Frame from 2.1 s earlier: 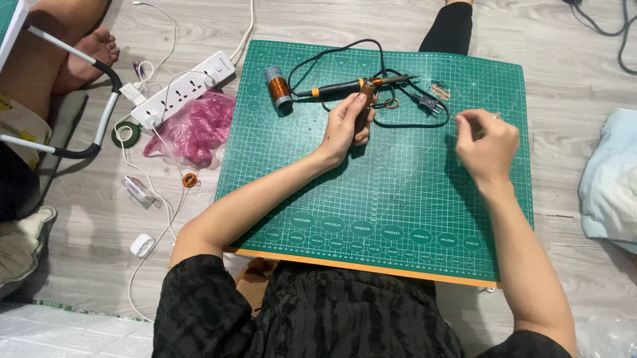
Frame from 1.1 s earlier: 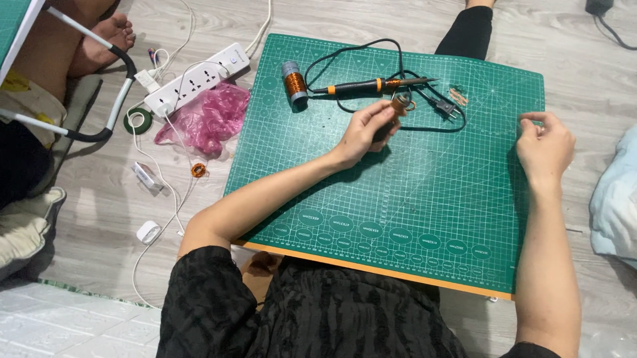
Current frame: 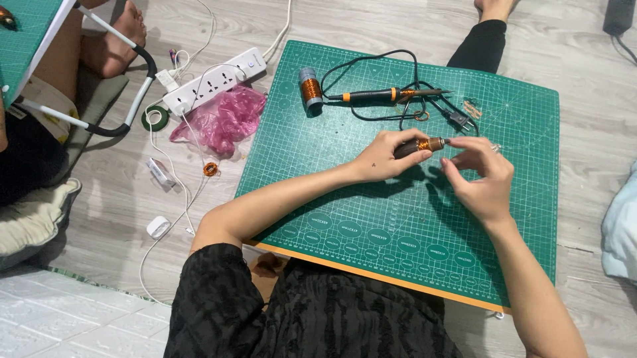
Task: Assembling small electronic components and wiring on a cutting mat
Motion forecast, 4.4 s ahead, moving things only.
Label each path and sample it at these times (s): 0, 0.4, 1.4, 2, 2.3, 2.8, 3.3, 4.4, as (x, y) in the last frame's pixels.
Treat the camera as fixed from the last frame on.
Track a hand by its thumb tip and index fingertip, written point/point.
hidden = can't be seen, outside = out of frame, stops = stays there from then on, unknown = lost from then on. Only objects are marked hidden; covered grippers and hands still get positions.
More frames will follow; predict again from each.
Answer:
dark-handled tool wound with copper wire: (416, 147) (417, 147) (421, 174) (422, 178) (422, 173) (417, 155) (419, 161) (416, 142)
left hand: (428, 155)/(432, 147) (428, 152)/(434, 146) (429, 185)/(433, 170) (430, 188)/(435, 162) (429, 182)/(427, 164) (425, 167)/(423, 149) (427, 173)/(427, 154) (427, 156)/(420, 123)
right hand: (445, 158)/(452, 142) (429, 163)/(428, 159) (436, 173)/(433, 167) (434, 169)/(440, 169) (437, 169)/(440, 173) (440, 169)/(432, 169) (436, 179)/(429, 175) (451, 165)/(435, 163)

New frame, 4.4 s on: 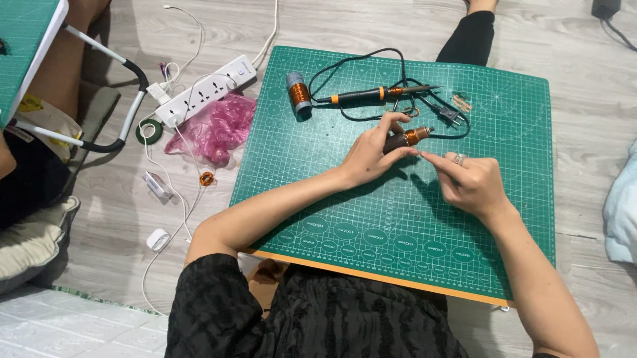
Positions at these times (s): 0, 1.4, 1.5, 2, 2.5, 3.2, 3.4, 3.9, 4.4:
dark-handled tool wound with copper wire: (405, 139) (405, 144) (405, 143) (398, 133) (397, 129) (395, 123) stops
left hand: (417, 152)/(408, 120) (419, 156)/(415, 133) (418, 153)/(414, 133) (406, 131)/(409, 125) (404, 127)/(409, 122) (398, 120)/(400, 114) (396, 120)/(399, 115) (389, 114)/(393, 109) (394, 118)/(399, 114)
right hand: (441, 160)/(426, 159) (428, 163)/(417, 154) (427, 163)/(415, 155) (423, 165)/(412, 156) (438, 149)/(431, 145) (440, 158)/(431, 153) (442, 160)/(438, 152) (433, 163)/(432, 162) (428, 160)/(468, 113)

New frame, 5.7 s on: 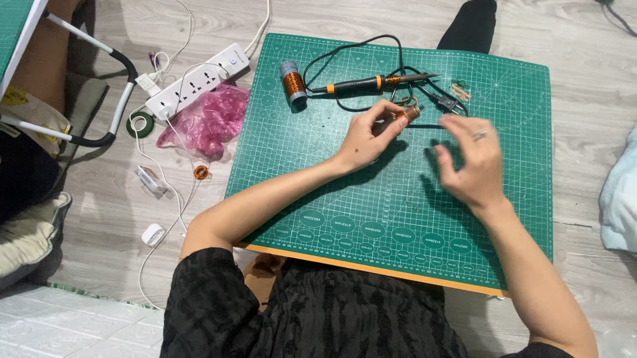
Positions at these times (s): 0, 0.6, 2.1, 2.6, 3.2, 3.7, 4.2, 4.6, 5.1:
dark-handled tool wound with copper wire: (396, 120) (403, 143) (403, 158) (402, 143) (402, 132) (402, 134) (403, 145) (400, 153) (406, 156)
left hand: (403, 120)/(405, 115) (414, 147)/(415, 135) (415, 165)/(419, 152) (415, 150)/(418, 132) (413, 136)/(415, 123) (414, 139)/(416, 128) (417, 153)/(418, 138) (412, 162)/(417, 145) (417, 163)/(419, 149)
right hand: (439, 144)/(439, 120) (424, 159)/(421, 160) (423, 155)/(424, 156) (424, 151)/(414, 146) (421, 152)/(416, 149) (418, 150)/(418, 151) (424, 147)/(422, 146) (412, 160)/(407, 160) (424, 153)/(420, 152)

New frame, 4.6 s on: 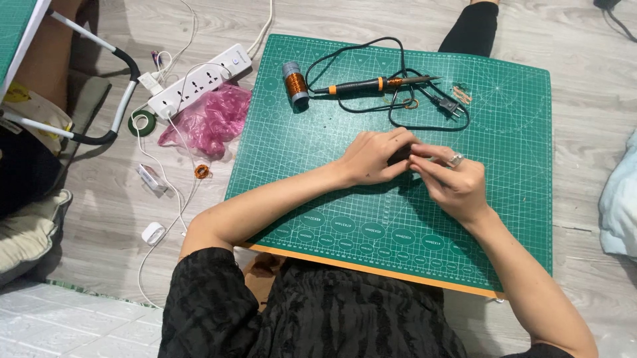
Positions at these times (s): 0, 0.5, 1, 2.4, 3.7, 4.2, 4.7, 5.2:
dark-handled tool wound with copper wire: (401, 154) (407, 157) (405, 159) (405, 136) (403, 134) (403, 138) stops
left hand: (413, 163)/(417, 146) (417, 164)/(420, 150) (413, 167)/(417, 151) (416, 144)/(417, 128) (407, 127)/(414, 126) (417, 150)/(418, 130) (414, 147)/(419, 128) (408, 138)/(419, 138)
right hand: (413, 161)/(408, 161) (425, 154)/(421, 153) (426, 156)/(418, 158) (436, 142)/(425, 143) (438, 142)/(449, 118) (421, 149)/(420, 144) (425, 147)/(421, 146) (419, 148)/(417, 147)

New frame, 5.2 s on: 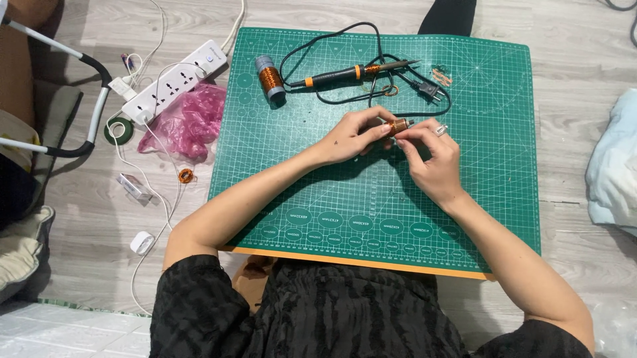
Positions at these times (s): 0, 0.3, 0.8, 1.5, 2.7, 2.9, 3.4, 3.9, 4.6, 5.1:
dark-handled tool wound with copper wire: (386, 130) (387, 130) (387, 133) (388, 155) (394, 159) (395, 162) (398, 157) (392, 157) (393, 157) (385, 154)
left hand: (388, 126)/(399, 125) (389, 126)/(398, 127) (391, 130)/(399, 131) (398, 163)/(402, 146) (401, 163)/(402, 156) (401, 166)/(402, 159) (403, 162)/(400, 152) (397, 170)/(398, 149) (395, 168)/(397, 153) (394, 172)/(396, 154)
right hand: (400, 136)/(398, 135) (398, 137)/(398, 135) (410, 132)/(408, 127) (409, 143)/(412, 149) (413, 150)/(408, 145) (410, 159)/(407, 159) (411, 149)/(408, 151) (409, 145)/(408, 145) (405, 149)/(402, 153) (402, 157)/(395, 164)

